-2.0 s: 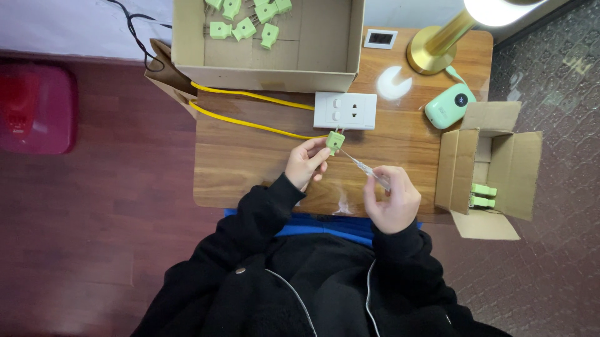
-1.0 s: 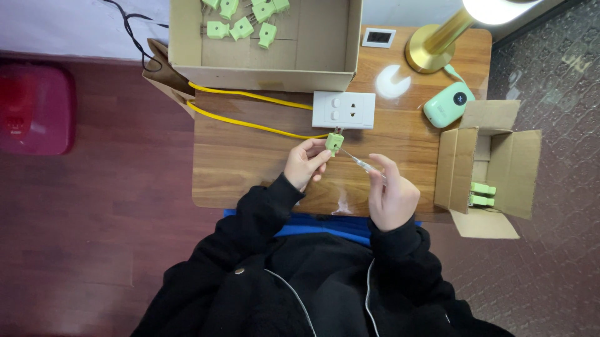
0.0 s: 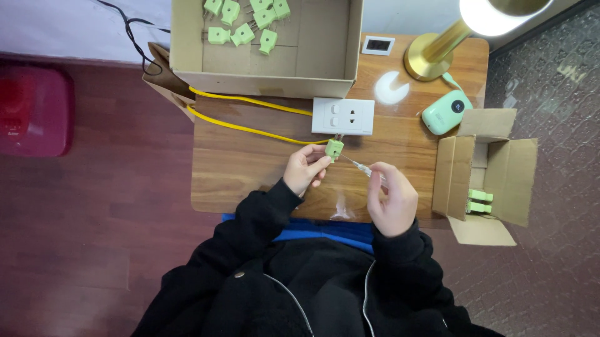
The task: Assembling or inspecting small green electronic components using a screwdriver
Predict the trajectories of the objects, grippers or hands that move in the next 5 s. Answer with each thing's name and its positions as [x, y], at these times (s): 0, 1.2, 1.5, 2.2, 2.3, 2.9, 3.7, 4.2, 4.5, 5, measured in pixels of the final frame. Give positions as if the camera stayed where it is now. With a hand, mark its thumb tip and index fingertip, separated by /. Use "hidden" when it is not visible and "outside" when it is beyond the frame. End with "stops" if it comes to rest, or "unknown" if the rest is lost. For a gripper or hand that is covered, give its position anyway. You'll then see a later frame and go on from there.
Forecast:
right hand: [375, 173]/[369, 168] [369, 171]/[378, 188] [372, 175]/[376, 176] [376, 179]/[383, 173] [377, 177]/[383, 174] [369, 172]/[375, 182] [371, 175]/[377, 183] [374, 180]/[375, 177] stops

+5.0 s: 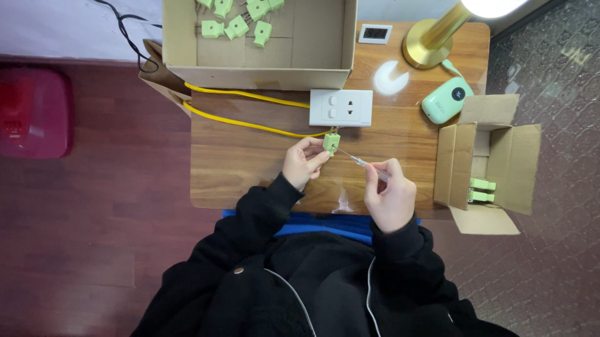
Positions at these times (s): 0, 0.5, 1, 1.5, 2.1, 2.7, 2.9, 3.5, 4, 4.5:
clear-handled screwdriver: [363, 164] [392, 149] [390, 140] [391, 126] stops
green two-pin plug: [331, 141] [329, 138] [328, 138] [326, 140] [401, 114] [408, 107] [410, 104] [417, 97] hidden hidden
green two-pin plug: [262, 32] [262, 32] [262, 32] [262, 32] [262, 32] [262, 32] [262, 32] [262, 32] [262, 32] [286, 71]
left hand: [331, 153]/[329, 144] [328, 149]/[326, 141] [328, 148]/[326, 139] [326, 150]/[323, 135] [399, 115]/[402, 99] [412, 83]/[413, 83] [410, 84]/[410, 85] [365, 99]/[368, 90] [330, 121]/[332, 112] [273, 11]/[271, 8]
right hand: [369, 167]/[374, 170] [398, 155]/[404, 154] [392, 152]/[399, 146] [390, 141]/[396, 134] [352, 117]/[362, 99] [363, 110]/[370, 95] [355, 104]/[361, 90] [342, 90]/[344, 78] [412, 116]/[411, 112] [411, 123]/[408, 119]

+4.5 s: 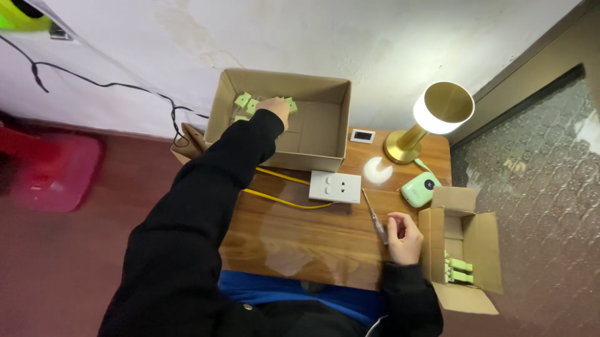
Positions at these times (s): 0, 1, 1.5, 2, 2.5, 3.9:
clear-handled screwdriver: [375, 218] [375, 218] [375, 218] [379, 228] [353, 236] [342, 233]
green two-pin plug: [286, 166] [317, 225] [325, 245] [324, 240] stops
left hand: [283, 122]/[283, 120] [318, 235]/[315, 223] [325, 252]/[327, 240] [326, 246]/[327, 230] stops
right hand: [391, 219]/[389, 215] [390, 229]/[388, 226] [385, 230]/[385, 226] [381, 234]/[391, 240] [350, 234]/[356, 229] [333, 227]/[344, 224]

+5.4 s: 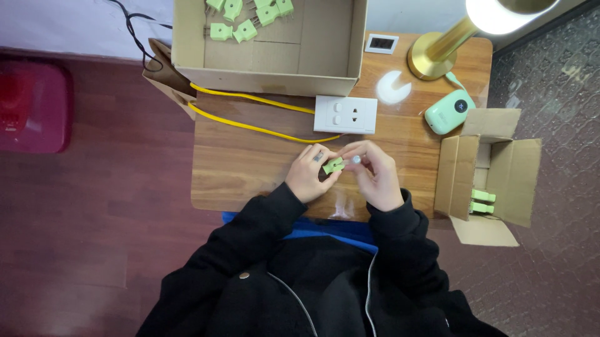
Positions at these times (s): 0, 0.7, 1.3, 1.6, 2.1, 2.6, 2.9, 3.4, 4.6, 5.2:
right hand: [341, 161]/[344, 159] [356, 156]/[344, 151] [358, 159]/[343, 153] [344, 167]/[352, 161] [339, 176]/[356, 166] [350, 175]/[351, 158] [350, 173]/[347, 164] [349, 171]/[359, 163] [347, 172]/[350, 156] [359, 159]/[339, 152]

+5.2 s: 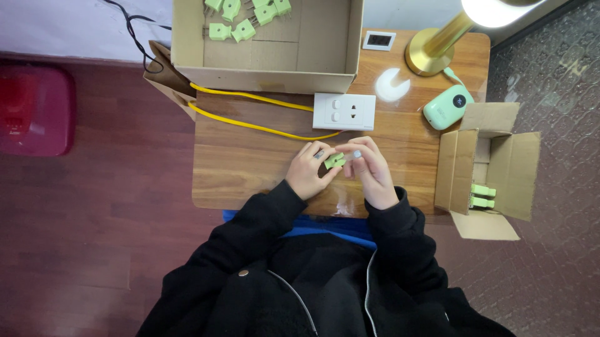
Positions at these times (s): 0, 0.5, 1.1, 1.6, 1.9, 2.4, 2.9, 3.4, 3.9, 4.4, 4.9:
clear-handled screwdriver: [350, 156] [348, 160] [350, 158] [352, 157] [389, 159] [403, 140] [400, 138] stops
green plug cover: hidden hidden hidden hidden hidden hidden hidden hidden hidden [337, 169] [352, 149]
left hand: [340, 167]/[338, 153] [340, 167]/[340, 152] [339, 168]/[340, 152] [340, 168]/[341, 152] [340, 168]/[341, 152] [340, 169]/[342, 152] [340, 168]/[342, 152] [337, 167]/[343, 147] [333, 176]/[341, 158] stops
right hand: [358, 154]/[339, 148] [344, 161]/[344, 153] [342, 159]/[345, 149] [346, 157]/[347, 144] [386, 156]/[390, 152] [405, 153]/[411, 150] [393, 157]/[390, 152] [362, 158]/[360, 154] [352, 166]/[352, 158] [340, 176]/[342, 161] [354, 159]/[361, 145]

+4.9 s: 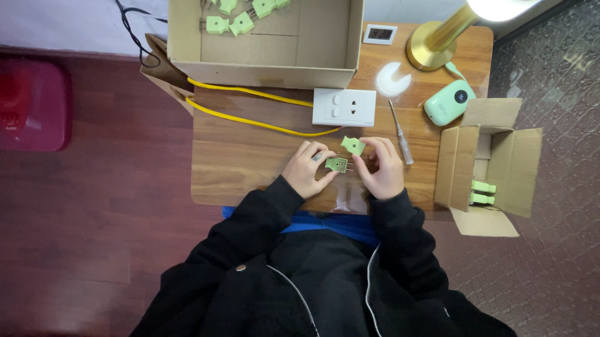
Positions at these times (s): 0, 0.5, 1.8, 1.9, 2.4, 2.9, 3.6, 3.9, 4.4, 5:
green plug cover: [352, 145] [347, 151] [365, 144] stops
metal plug prong: [348, 164] [349, 163] [350, 162] [349, 161] [348, 162] [357, 150] stops
metal plug prong: [348, 170] [349, 168] [349, 168] [349, 168] [348, 167] [348, 167] [348, 167] [348, 167] [353, 153] [356, 151]
right hand: [355, 155]/[362, 141] [356, 154]/[350, 147] [362, 149]/[363, 143] [357, 155]/[358, 148] [351, 160]/[351, 161] [362, 152]/[362, 154] [350, 167]/[352, 165] [349, 166]/[351, 166] [358, 157]/[359, 157] [361, 154]/[362, 155]

